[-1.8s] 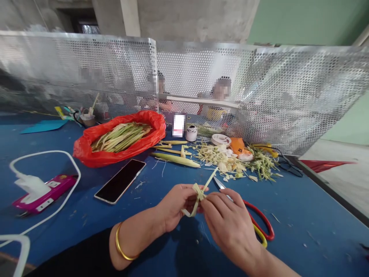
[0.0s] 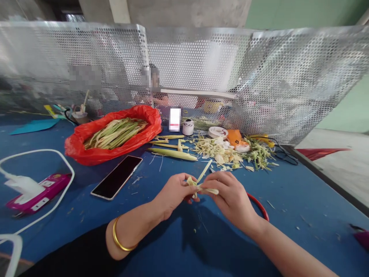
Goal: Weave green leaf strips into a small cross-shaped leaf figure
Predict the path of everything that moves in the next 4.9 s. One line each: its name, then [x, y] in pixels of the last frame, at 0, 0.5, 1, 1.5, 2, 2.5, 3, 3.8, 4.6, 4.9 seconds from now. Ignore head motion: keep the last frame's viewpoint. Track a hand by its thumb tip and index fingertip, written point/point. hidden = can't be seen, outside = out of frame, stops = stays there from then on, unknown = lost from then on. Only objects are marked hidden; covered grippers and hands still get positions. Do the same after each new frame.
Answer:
woven green leaf figure: [195, 185] [205, 189] [197, 182] [200, 185] [202, 186] [204, 188] [203, 187] [210, 207] [213, 214] [212, 212]
left hand: [205, 187]/[199, 183] [209, 194]/[211, 196] [199, 184]/[200, 183] [202, 189]/[198, 184] [202, 191]/[196, 186] [203, 193]/[198, 187] [204, 195]/[200, 187] [203, 209]/[199, 218] [212, 221]/[207, 230] [215, 226]/[208, 227]
right hand: [208, 187]/[200, 190] [209, 182]/[212, 191] [214, 184]/[211, 184] [212, 180]/[208, 183] [206, 187]/[206, 193] [207, 188]/[206, 195] [207, 188]/[206, 183] [209, 191]/[210, 200] [214, 176]/[215, 186] [211, 177]/[210, 185]

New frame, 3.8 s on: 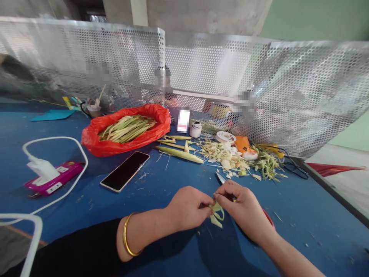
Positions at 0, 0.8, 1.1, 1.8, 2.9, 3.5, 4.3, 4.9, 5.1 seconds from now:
woven green leaf figure: [216, 210] [220, 217] [219, 215] [212, 195] [204, 179] [204, 180] [205, 184] [208, 193] [208, 197]
left hand: [209, 211]/[204, 219] [218, 224]/[212, 232] [221, 229]/[214, 229] [217, 206]/[216, 206] [213, 183]/[213, 182] [211, 180]/[208, 179] [214, 184]/[211, 186] [215, 184]/[212, 195] [217, 191]/[213, 201]
right hand: [217, 194]/[217, 203] [223, 179]/[223, 189] [220, 180]/[218, 188] [215, 179]/[218, 190] [205, 193]/[206, 203] [202, 198]/[205, 214] [208, 194]/[215, 208] [217, 180]/[217, 189] [215, 181]/[216, 193]

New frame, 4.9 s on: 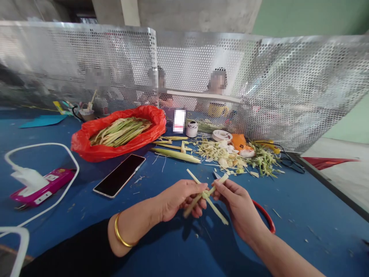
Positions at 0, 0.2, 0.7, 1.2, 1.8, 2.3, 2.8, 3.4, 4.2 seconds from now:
woven green leaf figure: [205, 195] [205, 198] [208, 204] [206, 196] [208, 207] [210, 209] [211, 194] [204, 182] [202, 186]
left hand: [211, 185]/[209, 196] [214, 192]/[210, 203] [215, 207]/[211, 211] [211, 186]/[214, 202] [215, 205]/[214, 214] [218, 210]/[204, 219] [216, 192]/[216, 201] [211, 187]/[209, 178] [212, 189]/[208, 191]
right hand: [213, 180]/[214, 190] [211, 182]/[213, 193] [214, 183]/[216, 193] [217, 179]/[218, 189] [212, 183]/[213, 192] [207, 192]/[208, 201] [222, 184]/[219, 183] [205, 194]/[208, 208] [210, 193]/[213, 205]

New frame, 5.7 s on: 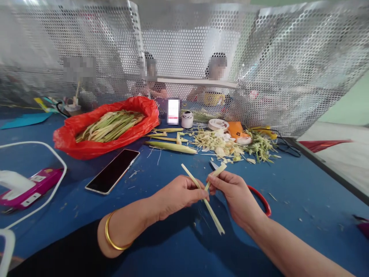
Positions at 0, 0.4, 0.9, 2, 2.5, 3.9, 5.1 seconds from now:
woven green leaf figure: [205, 192] [205, 205] [211, 210] [197, 179] [192, 169] [193, 172] [192, 172]
left hand: [213, 194]/[209, 201] [216, 198]/[203, 214] [218, 209]/[201, 223] [205, 175]/[200, 187] [200, 170]/[198, 167] [198, 173]/[199, 171] [198, 171]/[199, 172]
right hand: [206, 175]/[209, 185] [203, 184]/[202, 186] [205, 182]/[208, 192] [207, 183]/[211, 194] [211, 174]/[211, 179] [203, 173]/[200, 180] [202, 174]/[199, 174]

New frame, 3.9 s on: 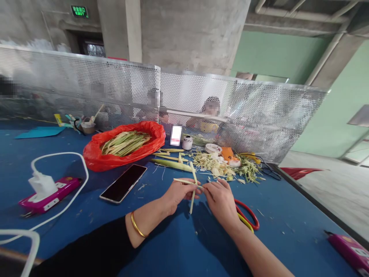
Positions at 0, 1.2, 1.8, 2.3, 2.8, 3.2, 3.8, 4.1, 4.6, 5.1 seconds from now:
woven green leaf figure: [196, 185] [196, 185] [190, 183] [194, 192] [192, 175] [195, 176] [188, 179] [192, 187] [198, 195] [193, 183]
left hand: [201, 186]/[201, 184] [202, 183]/[202, 184] [197, 181]/[194, 182] [202, 195]/[199, 196] [187, 171]/[194, 174] [183, 164]/[198, 171] [192, 179]/[192, 177] [196, 184]/[198, 185] [207, 197]/[206, 204] [195, 182]/[198, 183]
right hand: [204, 186]/[202, 193] [204, 187]/[201, 188] [195, 177]/[192, 182] [193, 182]/[198, 191] [194, 182]/[194, 187] [198, 180]/[200, 190] [193, 184]/[194, 194] [199, 176]/[201, 184] [195, 185]/[196, 189] [197, 188]/[193, 192]

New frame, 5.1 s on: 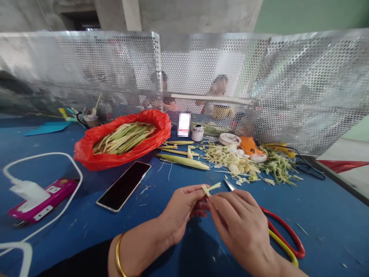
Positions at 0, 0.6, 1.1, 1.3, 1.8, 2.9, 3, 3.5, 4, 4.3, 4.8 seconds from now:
woven green leaf figure: [207, 191] [205, 188] [208, 196] [207, 199] [203, 196] [205, 193] [205, 193] [206, 194] [202, 189] [202, 190] [209, 194]
left hand: [210, 191]/[213, 189] [210, 185]/[212, 191] [212, 189]/[212, 202] [211, 190]/[211, 210] [208, 191]/[213, 197] [212, 193]/[215, 193] [212, 192]/[216, 194] [208, 190]/[213, 193] [207, 188]/[207, 190] [210, 189]/[204, 190] [215, 195]/[215, 196]
right hand: [213, 202]/[208, 207] [215, 212]/[200, 202] [217, 191]/[215, 194] [213, 196]/[210, 201] [210, 218]/[199, 205] [207, 208]/[199, 207] [210, 199]/[206, 203] [213, 191]/[212, 197] [215, 193]/[207, 188] [213, 202]/[203, 201] [212, 189]/[214, 198]

